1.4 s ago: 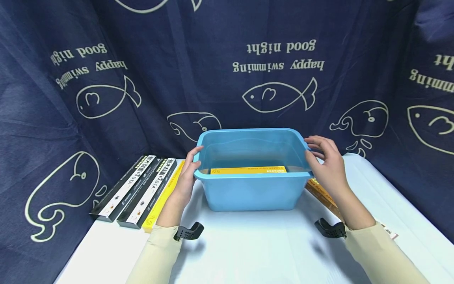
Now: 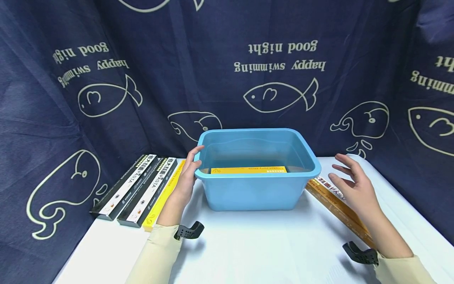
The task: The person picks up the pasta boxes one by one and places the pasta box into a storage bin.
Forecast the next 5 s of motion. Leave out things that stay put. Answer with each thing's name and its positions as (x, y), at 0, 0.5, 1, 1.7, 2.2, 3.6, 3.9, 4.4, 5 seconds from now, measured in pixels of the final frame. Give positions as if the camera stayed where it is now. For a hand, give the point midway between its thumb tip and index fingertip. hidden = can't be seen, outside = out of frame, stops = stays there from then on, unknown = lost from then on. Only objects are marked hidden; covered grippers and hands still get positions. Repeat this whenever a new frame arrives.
right hand: (335, 164) (342, 175) (352, 186) (359, 199) (358, 210) (365, 225) (366, 224) (368, 218) (371, 213)

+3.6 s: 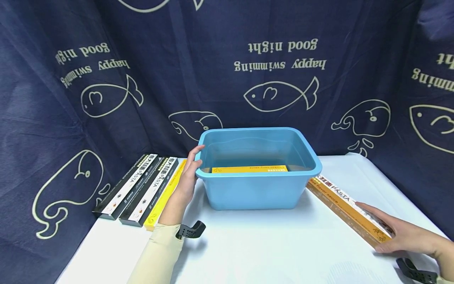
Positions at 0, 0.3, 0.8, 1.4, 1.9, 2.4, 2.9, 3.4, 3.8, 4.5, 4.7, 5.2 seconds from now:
orange and white pasta box: (345, 207) (346, 206) (345, 202) (346, 198) (346, 196) (346, 191) (346, 187) (347, 187) (347, 186) (347, 183) (349, 181) (354, 174)
right hand: (367, 224) (368, 223) (370, 216) (373, 211) (375, 207) (376, 201) (379, 198) (379, 195) (380, 191) (382, 186) (385, 185) (392, 180)

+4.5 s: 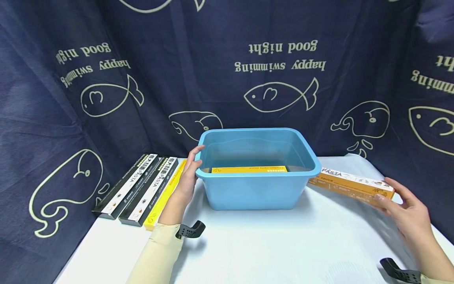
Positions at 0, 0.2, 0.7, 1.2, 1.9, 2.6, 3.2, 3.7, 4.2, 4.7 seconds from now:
orange and white pasta box: (346, 184) (349, 181) (353, 175) (356, 167) (356, 155) (355, 146) (354, 141) (341, 144) (324, 146) (309, 149)
right hand: (381, 187) (384, 185) (391, 181) (398, 175) (405, 166) (406, 160) (403, 155) (389, 154) (372, 151) (357, 148)

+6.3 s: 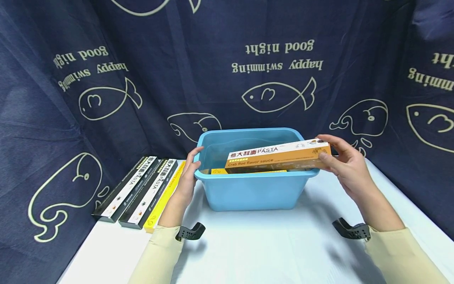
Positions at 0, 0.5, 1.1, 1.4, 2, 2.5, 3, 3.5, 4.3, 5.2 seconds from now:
orange and white pasta box: (278, 157) (272, 160) (263, 162) (263, 163) (259, 164) (256, 165) (255, 166) (256, 167) hidden hidden
right hand: (320, 146) (310, 147) (296, 147) (293, 148) (287, 151) (282, 153) (281, 157) (280, 159) (284, 155) (300, 151)

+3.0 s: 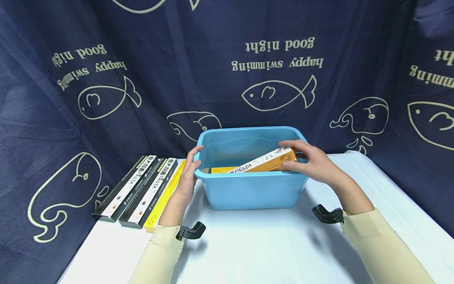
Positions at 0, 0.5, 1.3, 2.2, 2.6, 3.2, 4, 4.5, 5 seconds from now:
right hand: (282, 155) (281, 158) (284, 153) (301, 150) (304, 150) (304, 151) (308, 151) stops

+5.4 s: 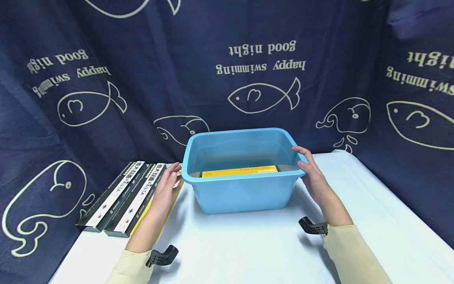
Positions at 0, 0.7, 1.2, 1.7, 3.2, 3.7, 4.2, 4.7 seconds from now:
yellow and white pasta box: (150, 206) (150, 206) (150, 206) (165, 198) (163, 198) (162, 198) (163, 196) (159, 193)
left hand: (176, 167) (171, 189) (163, 200) (155, 208) (151, 225) (151, 224) (149, 220) (146, 213)

